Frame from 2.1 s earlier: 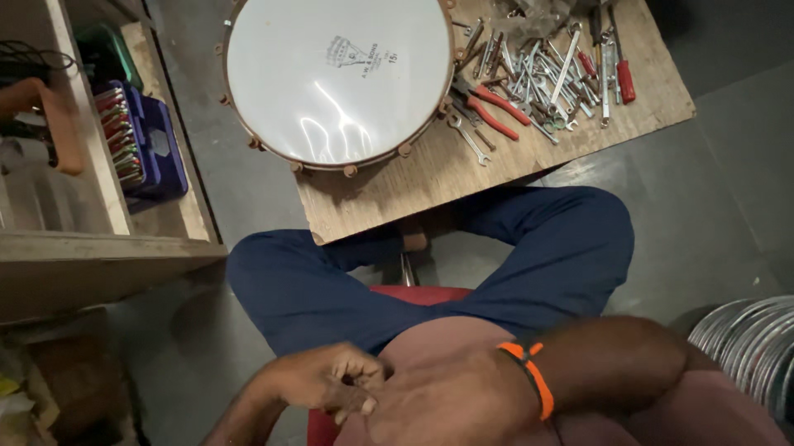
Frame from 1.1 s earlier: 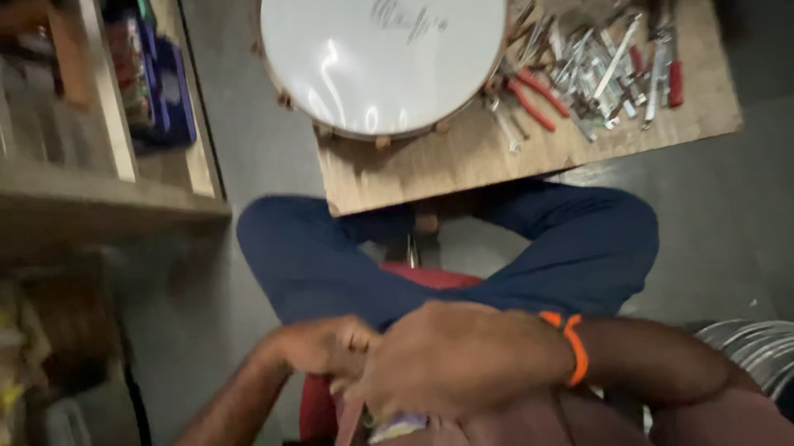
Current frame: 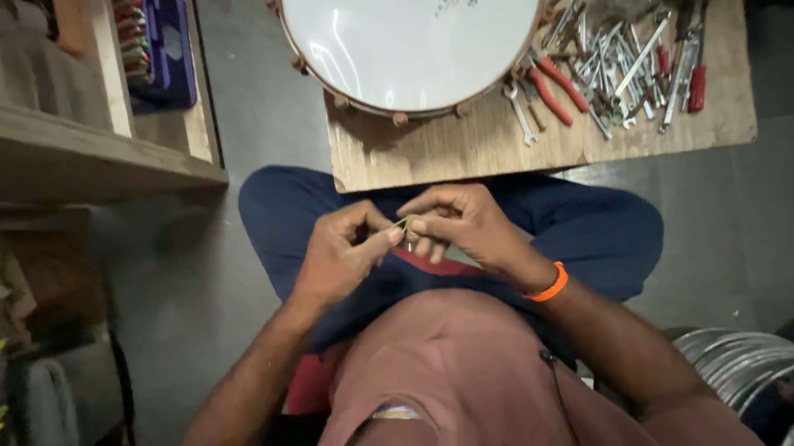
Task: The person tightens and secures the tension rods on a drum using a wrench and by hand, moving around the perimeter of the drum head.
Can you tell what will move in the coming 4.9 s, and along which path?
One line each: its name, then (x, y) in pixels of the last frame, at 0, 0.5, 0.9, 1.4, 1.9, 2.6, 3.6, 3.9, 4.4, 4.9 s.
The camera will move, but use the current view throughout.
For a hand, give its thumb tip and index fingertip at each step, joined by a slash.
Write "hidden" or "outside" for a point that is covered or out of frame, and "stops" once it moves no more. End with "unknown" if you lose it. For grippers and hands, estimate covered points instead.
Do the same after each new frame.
white-headed drum: (409, 27) (409, 27) (409, 27) (409, 27) (409, 27) (409, 27) outside outside outside outside
green rubber band: (402, 223) (347, 255) hidden hidden hidden hidden hidden hidden hidden hidden
left hand: (394, 229)/(387, 236) (339, 255)/(342, 257) (310, 337)/(317, 341) (329, 389)/(319, 391) (357, 242)/(370, 220) (529, 50)/(534, 32) (534, 66)/(536, 46) (533, 67)/(527, 52) (516, 74)/(484, 74) (426, 123)/(420, 103)
right hand: (420, 221)/(407, 212) outside (396, 33)/(371, 10) (482, 170)/(463, 140) (540, 121)/(549, 107) (521, 104)/(538, 76) (525, 84)/(557, 60) (524, 82)/(554, 47) (531, 66)/(542, 55) (630, 44)/(644, 43)

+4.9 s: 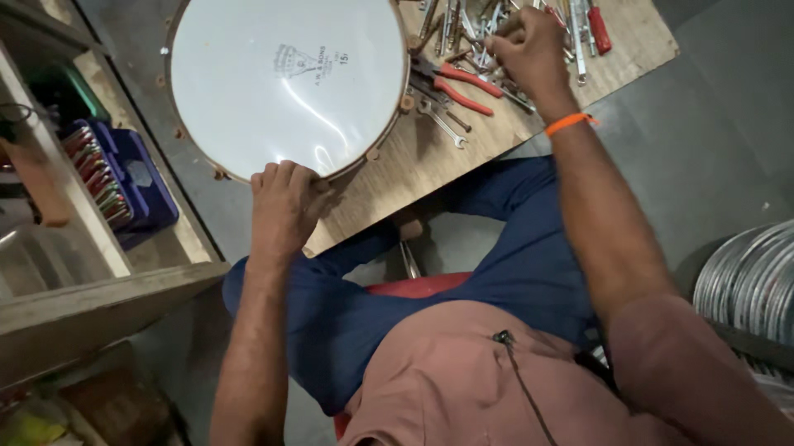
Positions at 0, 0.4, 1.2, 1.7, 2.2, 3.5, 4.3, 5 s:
white-headed drum: (288, 72) (273, 87) (284, 81) (287, 83) (273, 89) (288, 92) (277, 97) (283, 101)
small open-ended wrench: (442, 124) (442, 124) (442, 124) (450, 114) (462, 101) (411, 137) (379, 185) (434, 124)
left hand: (332, 193)/(316, 180) (358, 183)/(343, 175) (348, 186)/(330, 178) (349, 186)/(331, 179) (355, 184)/(340, 169) (351, 180)/(336, 178) (350, 175)/(334, 176) (347, 182)/(333, 181)
right hand: (485, 39)/(500, 31) (440, 132)/(444, 112) (453, 107)/(447, 98) (438, 100)/(440, 90) (456, 85)/(446, 95) (421, 130)/(426, 131) (377, 186)/(372, 190) (441, 124)/(433, 121)

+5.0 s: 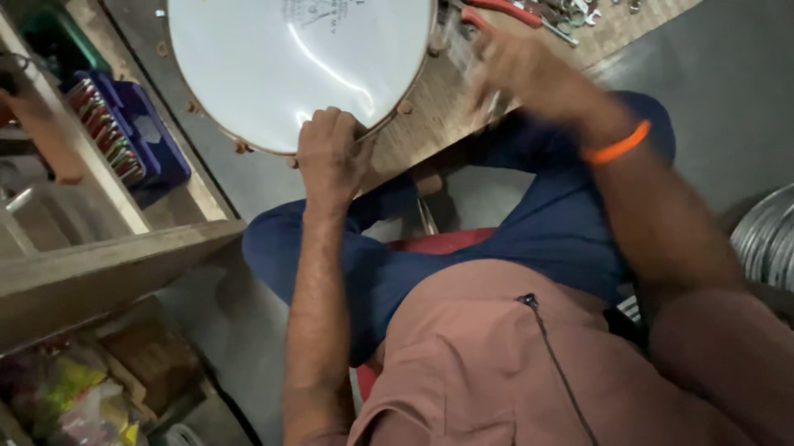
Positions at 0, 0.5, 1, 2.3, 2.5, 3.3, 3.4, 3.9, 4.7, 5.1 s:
white-headed drum: (300, 42) (295, 39) (301, 20) (298, 48) (300, 56) (287, 39) (282, 42) (277, 48) (271, 50) (265, 66)
small open-ended wrench: (471, 68) (412, 143) (442, 107) (490, 91) (442, 93) (421, 103) (418, 105) (402, 113) stops
rusty tension bolt: (404, 108) (404, 108) (404, 108) (404, 108) (400, 113) (385, 130) (389, 122) (389, 103) (384, 100) (391, 92)
left hand: (373, 136)/(357, 136) (371, 131)/(355, 132) (374, 137)/(357, 134) (381, 129)/(366, 121) (388, 120)/(398, 100) (383, 143)/(373, 137) (388, 136)/(377, 133) (390, 126)/(384, 126) (387, 121)/(384, 123) (384, 118)/(379, 120)
right hand: (482, 67)/(471, 64) (412, 145)/(408, 147) (449, 105)/(452, 114) (498, 96)/(493, 95) (457, 100)/(447, 88) (400, 118)/(409, 100) (406, 106)/(416, 87) (421, 91)/(420, 75) (413, 86)/(416, 74) (411, 77)/(425, 60)

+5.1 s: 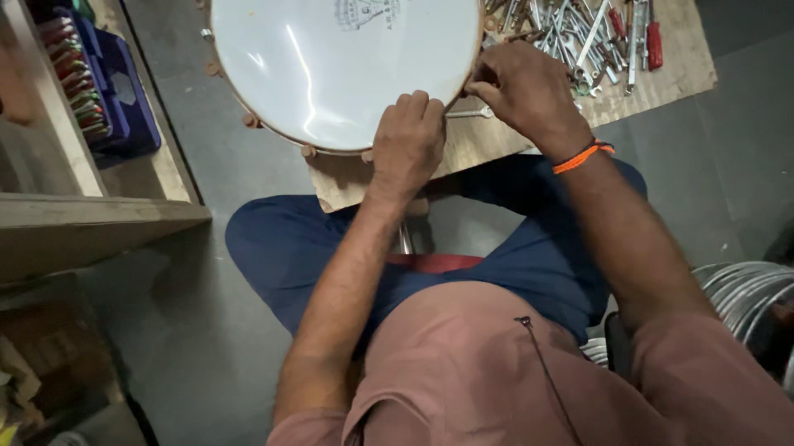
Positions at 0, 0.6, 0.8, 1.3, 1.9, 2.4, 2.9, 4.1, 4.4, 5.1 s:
right hand: (468, 88)/(485, 76) (473, 86)/(479, 77) (470, 85)/(494, 74) (468, 86)/(492, 72) (467, 87)/(484, 73) (478, 87)/(477, 70) (466, 88)/(479, 66) (475, 85)/(485, 64) (467, 87)/(463, 81) (462, 82)/(486, 69)

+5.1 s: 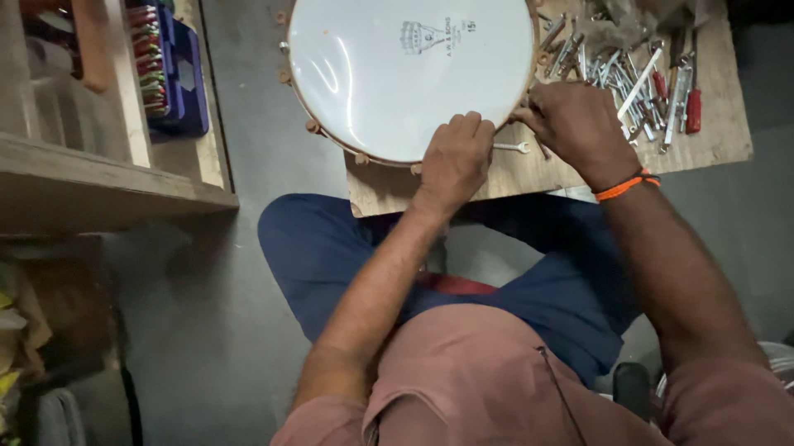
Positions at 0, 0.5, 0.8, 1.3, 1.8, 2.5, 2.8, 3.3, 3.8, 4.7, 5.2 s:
white-headed drum: (412, 52) (411, 42) (412, 42) (416, 46) (418, 44) (409, 62) (473, 51) (436, 47) (450, 49) (432, 57) (429, 57)
small open-ended wrench: (502, 146) (502, 146) (502, 146) (502, 146) (502, 146) (502, 146) (502, 146) (502, 146) (533, 141) (539, 163) (529, 148)
rusty tension bolt: (519, 113) (518, 111) (516, 116) (516, 112) (524, 108) (605, 129) (637, 137) (628, 134) (618, 132) stops
left hand: (484, 140)/(485, 137) (484, 138)/(486, 133) (485, 140)/(485, 136) (485, 140)/(486, 136) (490, 138)/(491, 131) (490, 153)/(484, 120) (480, 164)/(481, 131) (497, 159)/(486, 144) (501, 156)/(493, 142) (493, 144)/(491, 136) (493, 145)/(489, 137)
right hand: (513, 114)/(537, 106) (512, 113)/(521, 104) (515, 119)/(533, 101) (517, 114)/(537, 107) (526, 105)/(543, 118) unknown

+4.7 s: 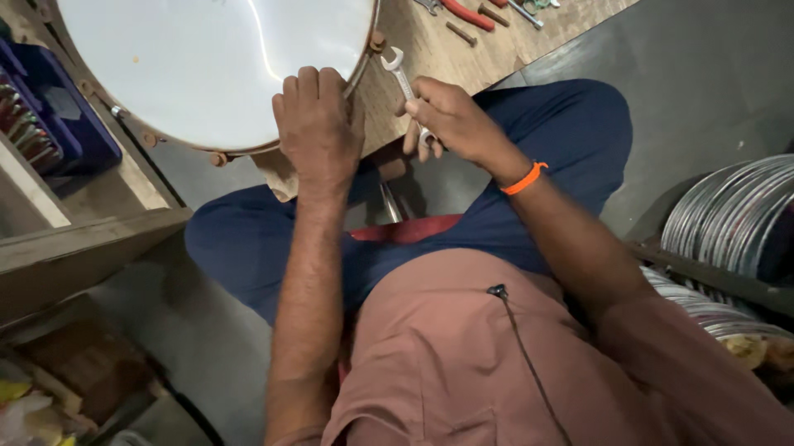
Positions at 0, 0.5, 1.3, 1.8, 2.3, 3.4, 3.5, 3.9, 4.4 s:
white-headed drum: (217, 32) (213, 33) (199, 42) (203, 35) (216, 8) (194, 20) (192, 17) (198, 15) (205, 17)
small open-ended wrench: (408, 95) (391, 84) (397, 72) (413, 79) (422, 40) outside outside (494, 31) (392, 75)
left hand: (352, 95)/(338, 90) (351, 96)/(337, 93) (354, 88)/(340, 90) (351, 90)/(343, 95) (349, 85)/(340, 86) (346, 62)/(337, 23) (349, 60)/(338, 25) (354, 63)/(345, 30) (357, 69)/(346, 34)
right hand: (410, 101)/(404, 111) (387, 88)/(381, 97) (387, 78)/(386, 94) (409, 93)/(409, 66) (434, 32)/(441, 36) outside outside (499, 60)/(487, 63) (397, 89)/(386, 101)

